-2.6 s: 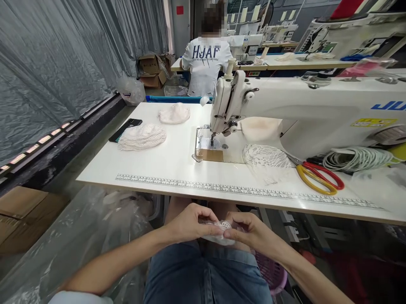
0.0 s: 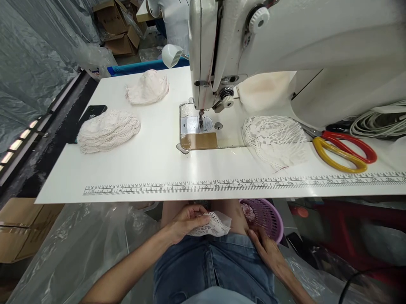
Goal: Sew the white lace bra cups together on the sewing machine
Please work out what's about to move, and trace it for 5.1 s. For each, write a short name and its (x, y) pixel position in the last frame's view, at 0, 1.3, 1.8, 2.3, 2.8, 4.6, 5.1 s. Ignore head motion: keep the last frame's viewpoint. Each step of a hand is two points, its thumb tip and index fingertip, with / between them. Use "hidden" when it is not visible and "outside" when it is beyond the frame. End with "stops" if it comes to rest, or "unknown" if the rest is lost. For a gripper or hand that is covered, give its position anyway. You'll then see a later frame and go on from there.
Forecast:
white lace bra cup with sheer mesh: (214, 224) (221, 243) (214, 239) (202, 234) (204, 238) (191, 139) (186, 133)
left hand: (212, 218)/(207, 219) (215, 239)/(213, 239) (216, 242)/(212, 236) (209, 252)/(215, 249) (209, 260)/(216, 258) (200, 134)/(200, 137) unknown
right hand: (250, 231)/(249, 231) (229, 259)/(230, 253) (220, 237)/(223, 243) (228, 239)/(221, 242) (230, 242)/(221, 243) (212, 139)/(202, 141) (210, 141)/(200, 139)

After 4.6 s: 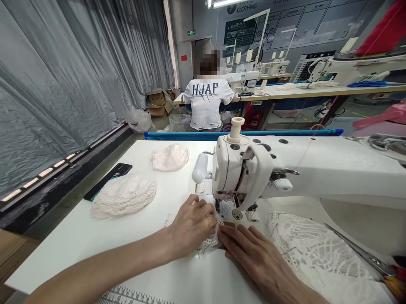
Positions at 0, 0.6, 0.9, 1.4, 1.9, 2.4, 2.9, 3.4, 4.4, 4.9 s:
white lace bra cup with sheer mesh: (204, 230) (199, 220) (198, 213) (191, 203) (188, 203) (184, 206) (186, 200) stops
white patterned lace panel: (317, 253) (317, 253) (317, 253) (317, 253) (317, 253) (307, 240) (268, 223) stops
right hand: (229, 244)/(217, 237) (227, 244)/(215, 233) (226, 242)/(215, 228) (226, 244)/(216, 231) (227, 246)/(219, 238) (290, 242)/(281, 242) (232, 223)/(226, 219) (235, 222)/(224, 217) (232, 221)/(224, 215) (231, 221)/(224, 214)

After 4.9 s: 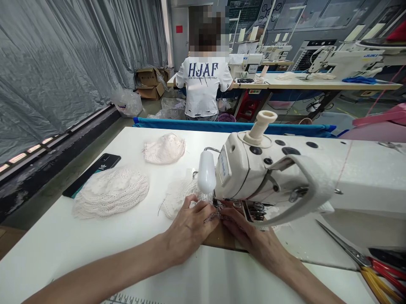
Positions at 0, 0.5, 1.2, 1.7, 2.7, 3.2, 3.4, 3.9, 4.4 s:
left hand: (209, 220)/(219, 221) (216, 227)/(220, 220) (214, 222)/(220, 219) (215, 221)/(221, 219) (214, 221)/(218, 221) (213, 221)/(219, 218) (216, 224)/(220, 219) stops

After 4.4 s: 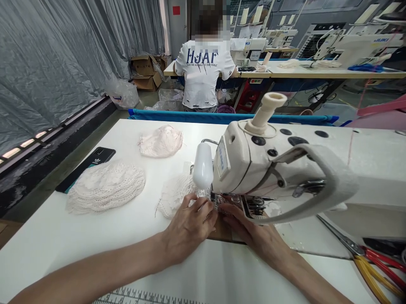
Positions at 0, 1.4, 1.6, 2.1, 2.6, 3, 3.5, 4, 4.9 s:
white lace bra cup with sheer mesh: (176, 194) (176, 193) (176, 194) (177, 192) (179, 187) (181, 221) outside hidden outside
white patterned lace panel: (261, 213) (265, 213) (267, 214) (267, 211) (268, 211) (275, 214) (268, 215) stops
left hand: (213, 219)/(217, 212) (215, 221)/(218, 212) (213, 220)/(217, 212) (211, 218)/(214, 215) (209, 203)/(207, 199) (193, 199)/(192, 196) unknown
right hand: (231, 215)/(222, 208) (228, 223)/(219, 220) (228, 223)/(218, 220) (229, 223)/(217, 219) (229, 221)/(218, 214) (230, 228)/(226, 212) unknown

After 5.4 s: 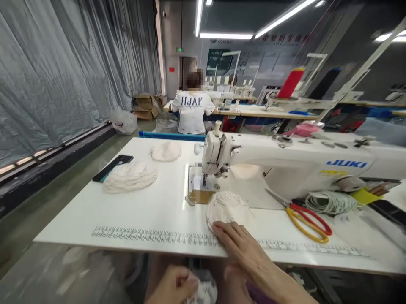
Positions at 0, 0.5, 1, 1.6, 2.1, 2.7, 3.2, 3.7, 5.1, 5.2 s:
white lace bra cup with sheer mesh: (202, 288) (193, 302) outside outside outside outside outside outside outside outside
white patterned lace panel: (228, 212) outside outside outside outside outside outside outside outside outside
left hand: (204, 280)/(197, 294) (208, 286)/(211, 298) (202, 302)/outside outside outside outside outside outside outside outside
right hand: (220, 265)/(211, 231) (209, 297)/outside (206, 292)/outside outside outside outside outside outside outside outside

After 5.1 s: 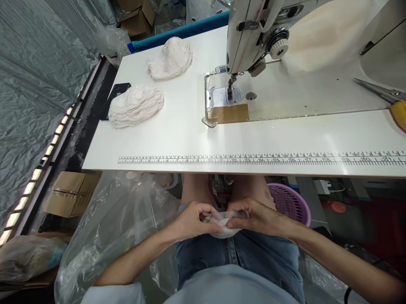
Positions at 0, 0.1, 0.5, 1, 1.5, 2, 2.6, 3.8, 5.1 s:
left hand: (224, 231)/(221, 224) (222, 231)/(220, 221) (222, 230)/(221, 223) (224, 230)/(223, 228) (218, 228)/(218, 230) (222, 231)/(220, 231) (219, 236)/(218, 234) (217, 233)/(213, 232) (217, 227)/(213, 226)
right hand: (229, 227)/(233, 230) (229, 225)/(235, 229) (235, 226)/(240, 230) (235, 229)/(238, 233) (234, 230)/(236, 233) (227, 233)/(234, 235) (226, 235)/(232, 238) (233, 233)/(233, 237) (230, 230)/(230, 228)

